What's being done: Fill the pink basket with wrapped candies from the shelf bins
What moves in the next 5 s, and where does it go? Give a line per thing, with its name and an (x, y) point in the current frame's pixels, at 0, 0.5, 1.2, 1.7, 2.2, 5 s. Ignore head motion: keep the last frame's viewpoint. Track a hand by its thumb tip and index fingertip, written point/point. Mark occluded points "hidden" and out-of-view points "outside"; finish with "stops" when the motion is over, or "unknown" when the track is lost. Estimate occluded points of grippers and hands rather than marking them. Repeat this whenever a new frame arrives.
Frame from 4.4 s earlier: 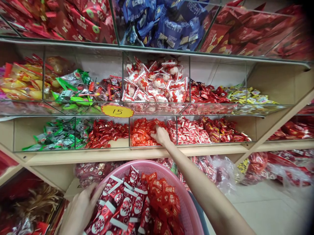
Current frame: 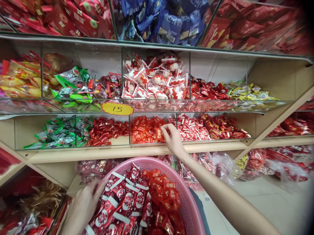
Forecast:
orange wrapped candy: (161, 132) (162, 148) (157, 160) (151, 166) (153, 171) hidden
right hand: (162, 128)/(160, 130) (163, 143)/(163, 144) (156, 165)/(155, 157) (153, 169)/(151, 164) (152, 148)/(152, 147) (165, 171)/(164, 171)

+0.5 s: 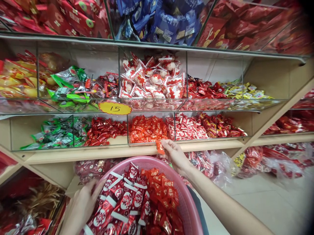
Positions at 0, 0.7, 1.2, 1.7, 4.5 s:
orange wrapped candy: (160, 147) (155, 159) (150, 165) (151, 170) hidden
right hand: (161, 142)/(161, 144) (154, 164)/(153, 157) (151, 168)/(150, 163) (151, 147)/(150, 146) (164, 170)/(162, 170)

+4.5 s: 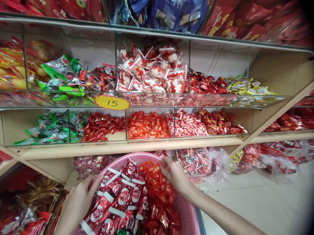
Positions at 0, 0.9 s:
right hand: (162, 167)/(161, 166) (149, 115)/(150, 118)

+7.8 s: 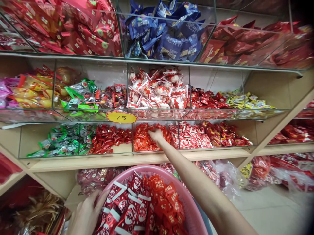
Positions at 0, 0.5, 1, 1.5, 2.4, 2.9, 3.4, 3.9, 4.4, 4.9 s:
orange wrapped candy: hidden (151, 134) (166, 158) (163, 169) (163, 178) hidden hidden hidden hidden hidden
left hand: (104, 194)/(105, 197) (105, 194)/(105, 199) (106, 193)/(105, 196) (107, 192)/(104, 199) (107, 193)/(103, 199) (107, 193)/(103, 198) (108, 192)/(105, 197) (108, 193)/(104, 199) (109, 192)/(104, 198) (108, 192)/(103, 202)
right hand: (148, 131)/(149, 133) (155, 132)/(156, 135) (168, 153)/(169, 154) (162, 167)/(162, 163) (164, 181)/(161, 179) (162, 193)/(162, 188) (164, 181)/(163, 179) (152, 194)/(155, 192) (154, 177)/(156, 180) (154, 180)/(156, 180)

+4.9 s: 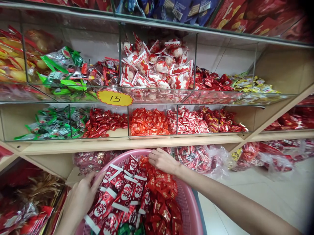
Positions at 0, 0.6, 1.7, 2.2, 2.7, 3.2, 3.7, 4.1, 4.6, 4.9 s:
orange wrapped candy: hidden hidden hidden (150, 125) (147, 162) (147, 163) (145, 165) (145, 165) (145, 165) hidden
right hand: (150, 162)/(152, 163) (148, 170)/(150, 170) (138, 122)/(141, 123) (151, 127)/(152, 126) (150, 165)/(151, 161) (151, 161)/(151, 162) (151, 192)/(150, 185) (157, 186)/(154, 189) (152, 164)/(155, 164) (158, 123)/(159, 121)

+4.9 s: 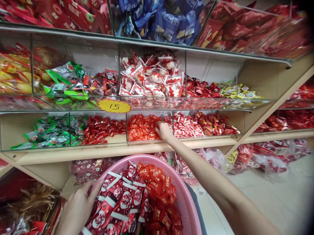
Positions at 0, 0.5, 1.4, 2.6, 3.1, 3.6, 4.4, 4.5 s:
orange wrapped candy: hidden hidden (143, 159) (153, 168) (157, 166) (156, 171) hidden hidden
right hand: (156, 128)/(157, 126) (158, 124)/(157, 124) (152, 169)/(146, 165) (151, 188)/(150, 167) (156, 170)/(156, 169) (159, 165)/(160, 169) (154, 161)/(152, 163) (154, 155)/(153, 157)

